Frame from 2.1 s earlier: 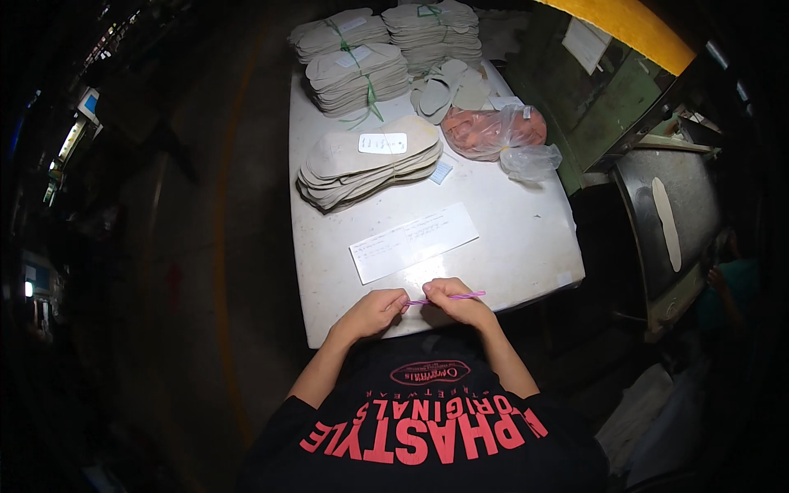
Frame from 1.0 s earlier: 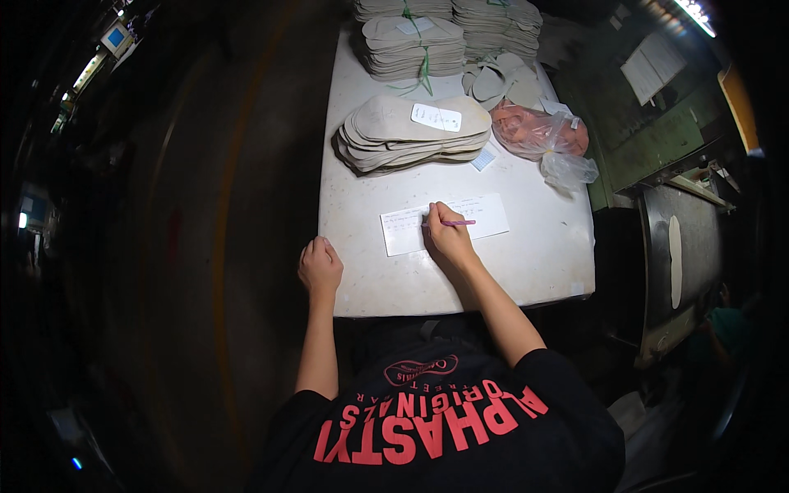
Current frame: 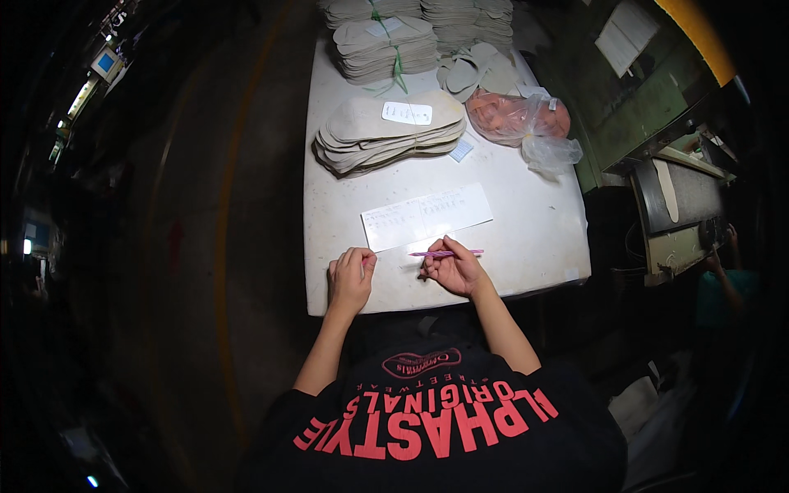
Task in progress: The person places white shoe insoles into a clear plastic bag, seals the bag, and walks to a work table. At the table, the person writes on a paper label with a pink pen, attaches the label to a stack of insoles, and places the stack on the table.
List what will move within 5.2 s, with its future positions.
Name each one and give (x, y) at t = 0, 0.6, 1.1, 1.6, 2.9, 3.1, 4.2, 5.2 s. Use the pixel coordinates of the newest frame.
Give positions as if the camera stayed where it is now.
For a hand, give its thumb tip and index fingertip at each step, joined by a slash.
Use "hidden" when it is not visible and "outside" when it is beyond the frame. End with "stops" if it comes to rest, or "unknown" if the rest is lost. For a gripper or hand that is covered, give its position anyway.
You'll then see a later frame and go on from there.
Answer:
pink pen: (445, 254) (440, 258) (433, 256) (437, 261) (691, 234) (733, 196) hidden hidden
white paper slip with handwriting: (427, 217) (427, 217) (427, 217) (427, 217) (648, 194) (691, 136) (710, 63) (698, 30)
small flat grey piece: hidden hidden hidden hidden (612, 235) (665, 196) hidden (676, 120)
left hand: (375, 259)/(370, 258) (403, 266)/(396, 259) (398, 258)/(395, 258) (356, 229)/(350, 227) (628, 208)/(622, 211) (678, 147)/(671, 160) (716, 85)/(710, 95) (692, 72)/(687, 66)
right hand: (447, 235)/(433, 249) (439, 244)/(425, 256) (420, 242)/(404, 249) (430, 245)/(411, 254) (692, 224)/(695, 221) (734, 172)/(740, 164) unknown

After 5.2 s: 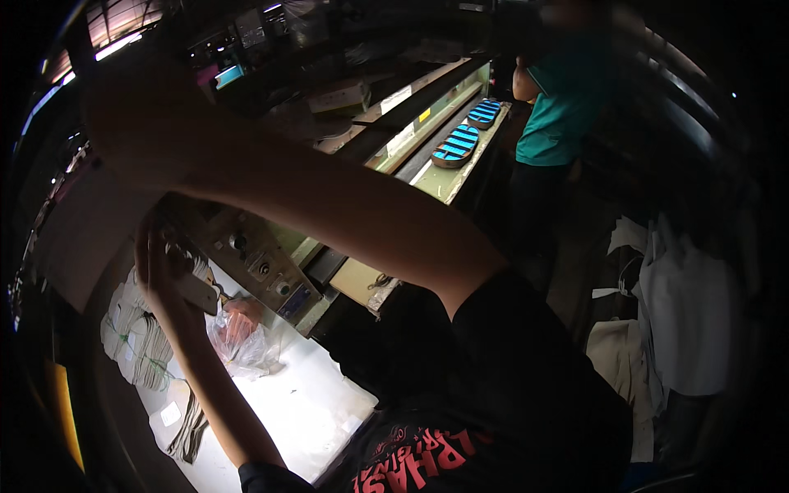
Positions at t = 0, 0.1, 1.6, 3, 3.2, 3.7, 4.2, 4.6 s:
small flat grey piece: (197, 293) (220, 325) outside outside outside outside outside hidden
left hand: (152, 234)/(157, 222) (177, 280)/(182, 269) outside/(350, 490) outside outside outside outside outside
right hand: (109, 130)/(104, 106) (155, 192)/(147, 160) (420, 418)/(426, 419) outside outside outside outside unknown

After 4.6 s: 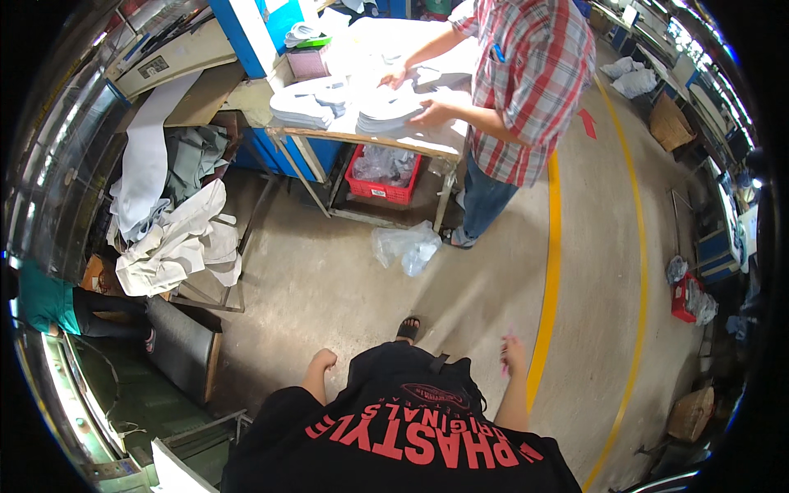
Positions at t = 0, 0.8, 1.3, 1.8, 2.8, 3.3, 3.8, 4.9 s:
pink pen: (507, 352) (547, 343) (567, 337) (582, 316) (642, 351) (637, 377) (632, 426) hidden
left hand: (337, 358)/(337, 361) (444, 274)/(444, 274) (514, 249)/(512, 252) (550, 217)/(549, 224) (655, 275)/(651, 279) (673, 303)/(668, 305) (682, 368)/(678, 371) (642, 484)/(638, 485)
right hand: (506, 341)/(501, 342) (520, 363)/(517, 365) (569, 324)/(564, 325) (581, 314)/(576, 316) (644, 347)/(637, 346) (640, 373)/(638, 368) (635, 424)/(633, 420) (608, 489)/(608, 486)

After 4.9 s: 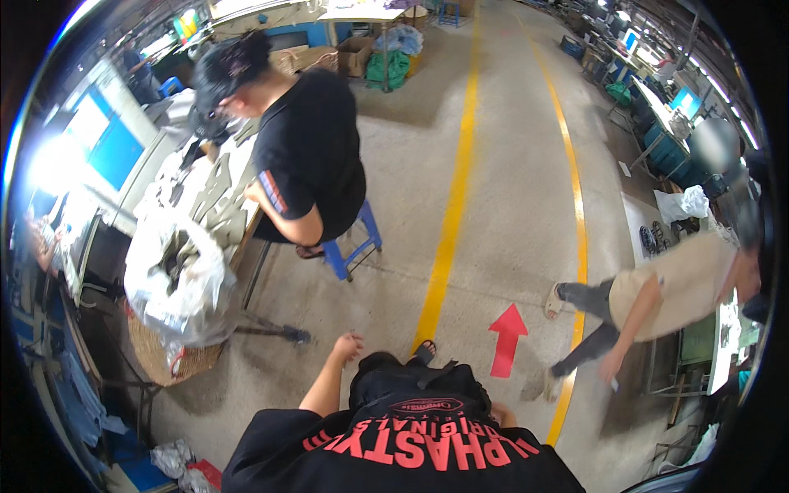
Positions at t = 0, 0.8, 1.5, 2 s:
pink pen: hidden (510, 243) (465, 90) (426, 94)
left hand: (356, 342)/(362, 338) (410, 174)/(414, 174) (397, 158)/(400, 160) (346, 106)/(348, 108)
right hand: (482, 403)/(482, 409) (504, 237)/(501, 244) (463, 92)/(463, 96) (426, 94)/(428, 98)

